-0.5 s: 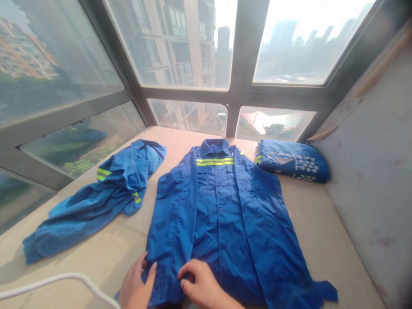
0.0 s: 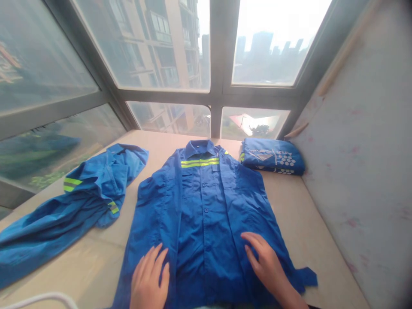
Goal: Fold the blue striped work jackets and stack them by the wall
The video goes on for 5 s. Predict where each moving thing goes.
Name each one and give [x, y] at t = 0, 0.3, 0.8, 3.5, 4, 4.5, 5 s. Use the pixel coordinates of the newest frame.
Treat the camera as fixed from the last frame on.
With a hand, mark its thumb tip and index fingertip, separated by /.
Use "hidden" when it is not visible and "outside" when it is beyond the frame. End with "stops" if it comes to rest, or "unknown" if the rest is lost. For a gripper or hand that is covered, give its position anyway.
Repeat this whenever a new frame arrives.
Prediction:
blue work jacket with reflective stripes: [206, 219] [206, 219] [206, 219] [183, 217] [183, 216] [183, 214] [191, 197]
left hand: [165, 265]/[167, 250] [193, 241]/[192, 222] [189, 223]/[188, 208] unknown
right hand: [246, 247]/[237, 238] [240, 244]/[235, 225] [230, 225]/[227, 211] [215, 172]/[212, 168] [210, 168]/[211, 170] [212, 175]/[210, 173] [209, 177]/[210, 170]

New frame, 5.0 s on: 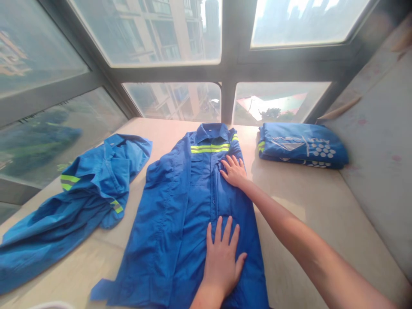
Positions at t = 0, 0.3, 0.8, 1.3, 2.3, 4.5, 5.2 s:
blue work jacket with reflective stripes: [198, 210] [198, 210] [198, 210] [198, 210] [208, 212] [214, 192] [204, 196]
left hand: [239, 253]/[241, 226] [241, 246]/[243, 219] [256, 233]/[252, 209] [164, 249]/[159, 235] [136, 275]/[137, 271] [163, 161]/[164, 166] [147, 245]/[151, 246]
right hand: [221, 171]/[222, 161] [222, 156]/[225, 146] [226, 151]/[227, 143] [217, 189]/[211, 180] [170, 284]/[168, 277] [192, 137]/[190, 137] [170, 162]/[162, 162]

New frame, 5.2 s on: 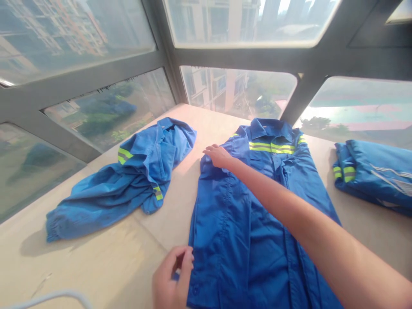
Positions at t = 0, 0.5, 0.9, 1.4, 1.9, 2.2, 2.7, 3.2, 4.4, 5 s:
blue work jacket with reflective stripes: [257, 215] [258, 221] [279, 224] [290, 234] [300, 239] [294, 235] [308, 264] [310, 261] [324, 278] [321, 274]
left hand: [189, 252]/[189, 251] [195, 282]/[191, 278] unknown
right hand: [214, 157]/[205, 154] [217, 158]/[213, 160] [256, 152]/[248, 154] [262, 172]/[256, 164] [285, 191]/[280, 178] [269, 222]/[268, 201] [277, 245]/[274, 221] outside/[330, 295] outside outside

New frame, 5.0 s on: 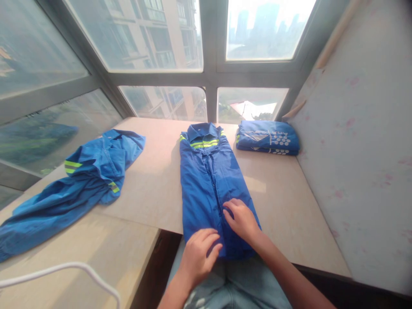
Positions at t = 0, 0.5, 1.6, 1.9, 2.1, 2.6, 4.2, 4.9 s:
blue work jacket with reflective stripes: [214, 189] [214, 189] [216, 182] [218, 180] [217, 181] [212, 187] [212, 187] [212, 196]
left hand: [217, 244]/[221, 237] [211, 193]/[210, 182] [216, 183]/[214, 170] [217, 183]/[214, 170] [216, 183]/[214, 172] [215, 176]/[213, 166] [203, 208]/[209, 196] [217, 219]/[223, 205]
right hand: [226, 209]/[222, 206] [218, 209]/[217, 197] [186, 141]/[188, 134] [188, 138]/[184, 134] [188, 137]/[185, 136] [221, 166]/[217, 159] [213, 244]/[208, 240] [220, 248]/[221, 254]

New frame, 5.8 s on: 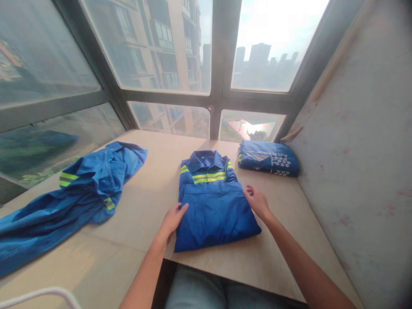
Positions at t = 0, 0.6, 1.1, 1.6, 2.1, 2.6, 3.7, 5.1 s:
blue work jacket with reflective stripes: [214, 203] [212, 204] [211, 203] [211, 205] [216, 225] [217, 224] [219, 236] [217, 224]
right hand: [242, 190]/[242, 186] [240, 193]/[239, 181] [231, 196]/[226, 185] [223, 201]/[222, 189] [230, 221]/[228, 205] [229, 220]/[228, 205] [234, 210]/[231, 208] [226, 166]/[225, 167]

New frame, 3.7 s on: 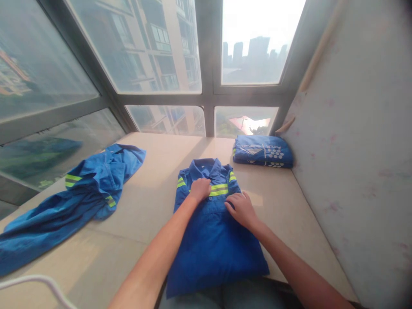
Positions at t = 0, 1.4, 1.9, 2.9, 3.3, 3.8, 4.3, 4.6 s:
blue work jacket with reflective stripes: [212, 227] [213, 217] [213, 216] [212, 226] [212, 226] [210, 226] [210, 200] [211, 205]
left hand: [210, 185]/[209, 184] [214, 161]/[215, 161] [210, 161]/[210, 156] [183, 241]/[190, 223] [168, 256]/[187, 244] [170, 248]/[179, 240] [182, 192]/[178, 190] [177, 203]/[171, 195]
right hand: [226, 203]/[224, 201] [221, 161]/[220, 163] [225, 164]/[223, 162] [257, 244]/[241, 234] [277, 287]/[250, 274] [267, 251]/[257, 241] [230, 178]/[231, 171] [239, 194]/[241, 185]

